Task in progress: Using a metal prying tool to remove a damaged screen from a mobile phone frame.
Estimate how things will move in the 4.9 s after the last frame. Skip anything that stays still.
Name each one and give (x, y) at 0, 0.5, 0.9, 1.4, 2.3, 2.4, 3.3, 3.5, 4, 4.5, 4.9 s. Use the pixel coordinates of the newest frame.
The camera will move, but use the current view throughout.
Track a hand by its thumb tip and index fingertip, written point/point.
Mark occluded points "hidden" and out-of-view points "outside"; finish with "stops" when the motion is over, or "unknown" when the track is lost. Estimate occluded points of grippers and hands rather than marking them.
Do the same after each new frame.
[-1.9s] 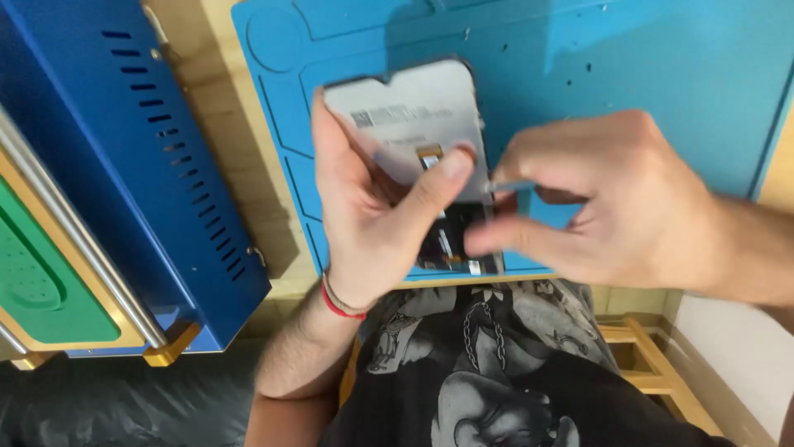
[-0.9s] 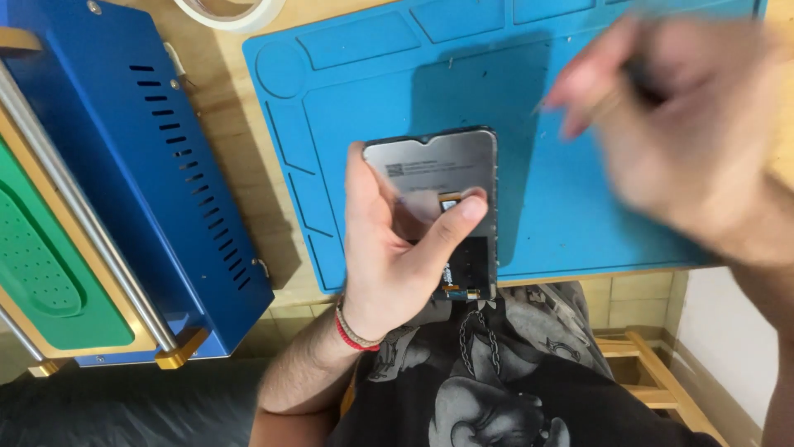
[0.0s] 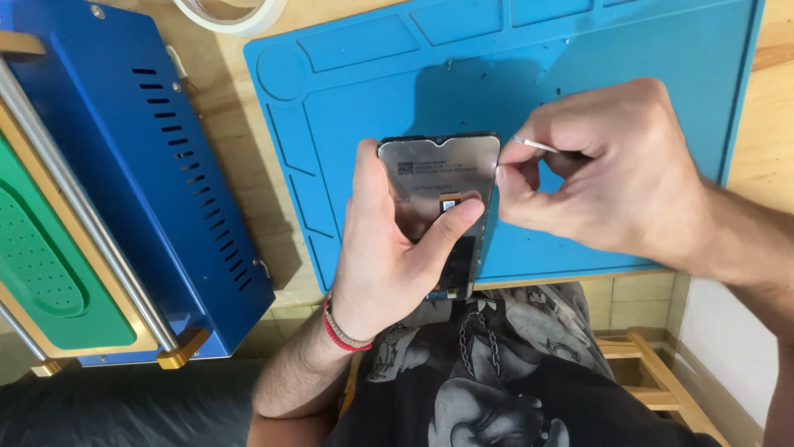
phone screen panel: (439, 214) (419, 214) (403, 197) (382, 184) (359, 191) (370, 192) (420, 99) (424, 106) (412, 109) (415, 105) (424, 111)
metal scalpel-like prying tool: (552, 150) (562, 125) (505, 198) (509, 212) (573, 124) (566, 141) (635, 124) (590, 96) (573, 83) (595, 70) (565, 93)
left hand: (475, 205)/(427, 171) (450, 202)/(404, 154) (439, 183)/(382, 141) (399, 163)/(332, 113) (355, 169)/(292, 156) (383, 174)/(308, 147) (439, 191)/(388, 125) (440, 183)/(389, 134) (433, 176)/(400, 131) (444, 178)/(402, 128) (433, 170)/(406, 140)
right hand: (513, 165)/(517, 181) (491, 153)/(482, 159) (462, 216)/(492, 220) (467, 238)/(461, 234) (502, 119)/(491, 117) (491, 147)/(484, 150) outside/(587, 99) (569, 130)/(577, 122) (534, 118)/(536, 102) (563, 84)/(567, 70) (506, 148)/(528, 111)

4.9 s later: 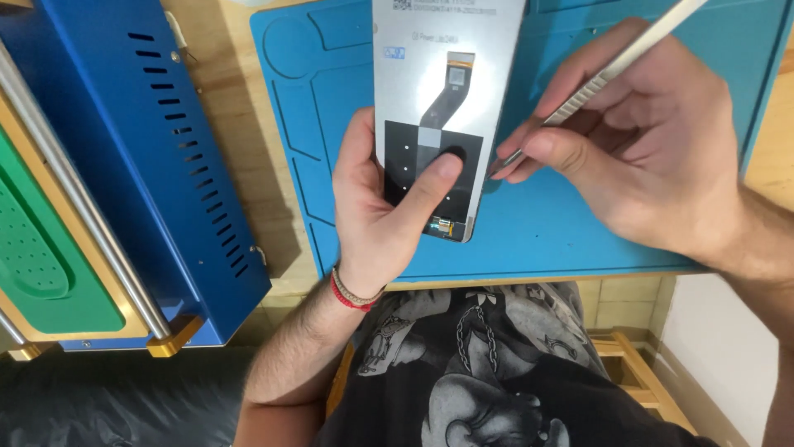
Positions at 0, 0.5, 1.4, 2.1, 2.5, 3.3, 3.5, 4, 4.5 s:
phone screen panel: (442, 97) (451, 102) (417, 92) (436, 98) (441, 99) (436, 97) (433, 98) (436, 97) (441, 101)
metal scalpel-like prying tool: (593, 84) (576, 99) (499, 169) (579, 102) (554, 118) (572, 104) (573, 105) (573, 106) (561, 118)
left hand: (448, 159)/(420, 126) (455, 159)/(426, 134) (430, 134)/(406, 119) (446, 152)/(417, 121) (449, 149)/(420, 121) stops
right hand: (526, 140)/(552, 102) (514, 159)/(548, 115) (457, 234)/(455, 213) (515, 148)/(547, 113) (506, 180)/(530, 138) (512, 145)/(545, 107) (515, 136)/(556, 102) (520, 134)/(553, 100) (511, 174)/(532, 136)

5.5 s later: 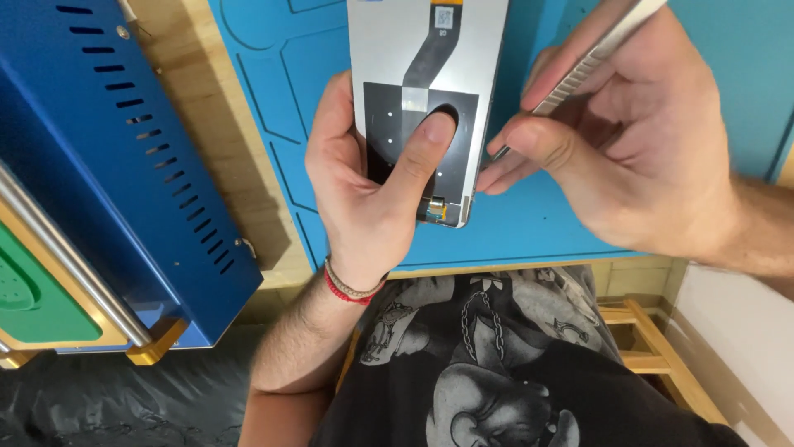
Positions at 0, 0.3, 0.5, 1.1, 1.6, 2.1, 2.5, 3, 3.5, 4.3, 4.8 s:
metal scalpel-like prying tool: (574, 77) (580, 74) (570, 80) (568, 78) (567, 86) (566, 88) (570, 88) (572, 76) (565, 96) (573, 81) (558, 93)
right hand: (516, 132)/(551, 88) (519, 121)/(556, 75) (509, 136)/(543, 90) (514, 121)/(549, 85) (507, 153)/(535, 114) (506, 160)/(540, 110) (505, 150)/(544, 107) (512, 139)/(545, 96) (512, 176)/(532, 124) (513, 144)/(550, 95) (502, 157)/(531, 116)

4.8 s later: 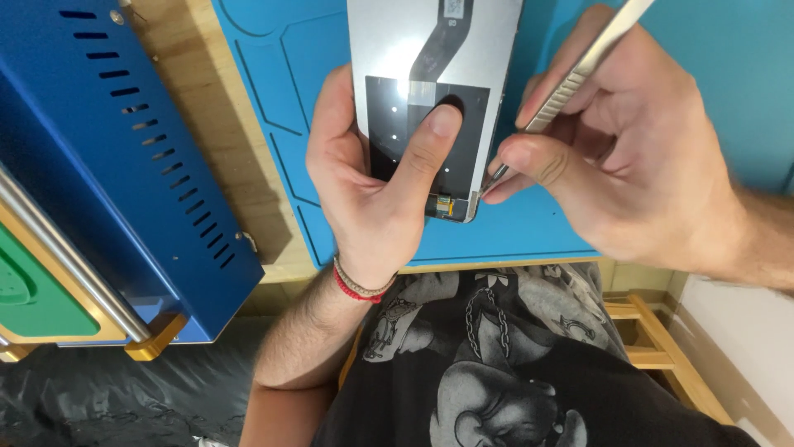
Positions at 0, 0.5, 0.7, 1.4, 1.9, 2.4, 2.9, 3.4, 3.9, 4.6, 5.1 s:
phone screen panel: (432, 60) (445, 62) (437, 59) (440, 62) (434, 61) (428, 53) (414, 49) (365, 40) (375, 61) (361, 46) (334, 82)
metal scalpel-like prying tool: (568, 87) (554, 84) (567, 72) (558, 91) (569, 79) (586, 47) (634, 11) (568, 40) (512, 170) (548, 151) (549, 168)
left hand: (447, 114)/(408, 92) (459, 117)/(422, 79) (453, 114)/(417, 83) (457, 114)/(419, 76) (450, 111)/(414, 80) (449, 111)/(409, 76) (439, 104)/(407, 57) (396, 102)/(362, 57) (432, 132)/(376, 103) (401, 111)/(361, 70) (410, 148)/(319, 109)
right hand: (508, 153)/(540, 110) (509, 141)/(497, 95) (516, 122)/(541, 97) (510, 156)/(536, 109) (522, 133)/(546, 93) (513, 131)/(539, 90) (545, 101)/(570, 88) (514, 132)/(506, 110) (475, 190)/(503, 194) (487, 191)/(483, 198) (508, 173)/(499, 198)

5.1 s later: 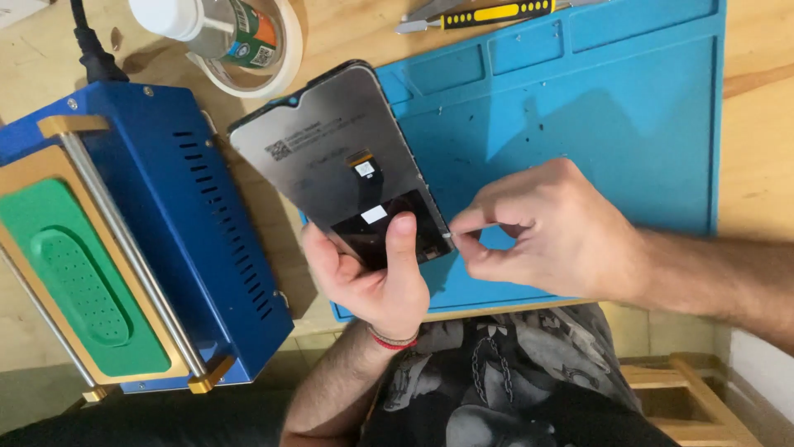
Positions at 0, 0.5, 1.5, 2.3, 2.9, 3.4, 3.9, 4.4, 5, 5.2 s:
phone screen panel: (350, 180) (331, 206) (353, 173) (460, 180) (413, 174) (429, 176) (426, 177) (443, 195) (353, 220) (362, 222)
metal scalpel-like prying tool: (506, 228) (472, 278) (503, 231) (700, 27) (615, 97) (530, 167) (535, 161) (531, 190) (645, 65) (598, 113)
left hand: (403, 220)/(340, 197) (392, 240)/(327, 226) (387, 220)/(357, 192) (465, 230)/(431, 206) (436, 217)/(400, 189) (443, 222)/(409, 191) (449, 222)/(407, 204) (458, 238)/(411, 234) (371, 270)/(352, 220) (374, 272)/(362, 226)
right hand: (478, 233)/(471, 252) (458, 242)/(471, 259) (452, 262)/(445, 261) (702, 35)/(677, 24) (547, 84)/(546, 112) (487, 203)/(491, 212) (485, 195)/(493, 198) (477, 192)/(483, 204) (600, 105)/(576, 132) (519, 152)/(551, 171)

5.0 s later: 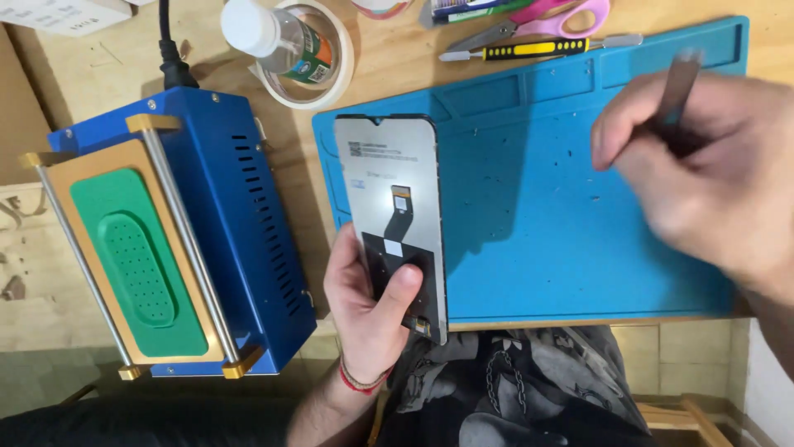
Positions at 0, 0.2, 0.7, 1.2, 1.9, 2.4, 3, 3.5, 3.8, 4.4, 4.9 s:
phone screen panel: (395, 223) (401, 226) (445, 242) (461, 254) (479, 265) (477, 282) (480, 235) (441, 252) (431, 273) (460, 261) (446, 238)
metal scalpel-like prying tool: (674, 102) (629, 141) (584, 216) (617, 189) (636, 202) (630, 259) (600, 143) (644, 154) (661, 138) (601, 164) (664, 61)
left hand: (410, 269)/(391, 224) (412, 272)/(400, 230) (462, 283)/(430, 247) (475, 292)/(436, 261) (471, 294)/(431, 285) (461, 291)/(441, 288) (387, 275)/(315, 204) (495, 307)/(389, 184) (469, 325)/(414, 185) (408, 243)/(507, 190) (399, 243)/(470, 157)
right hand: (629, 134)/(606, 157) (552, 172)/(580, 191) (515, 244)/(507, 256) (540, 211)/(551, 221) (558, 228)/(550, 223) (588, 234)/(537, 234) (543, 182)/(535, 179) (603, 176)/(544, 179) (595, 170)/(568, 187) (514, 229)/(513, 139) (586, 96)/(571, 74)

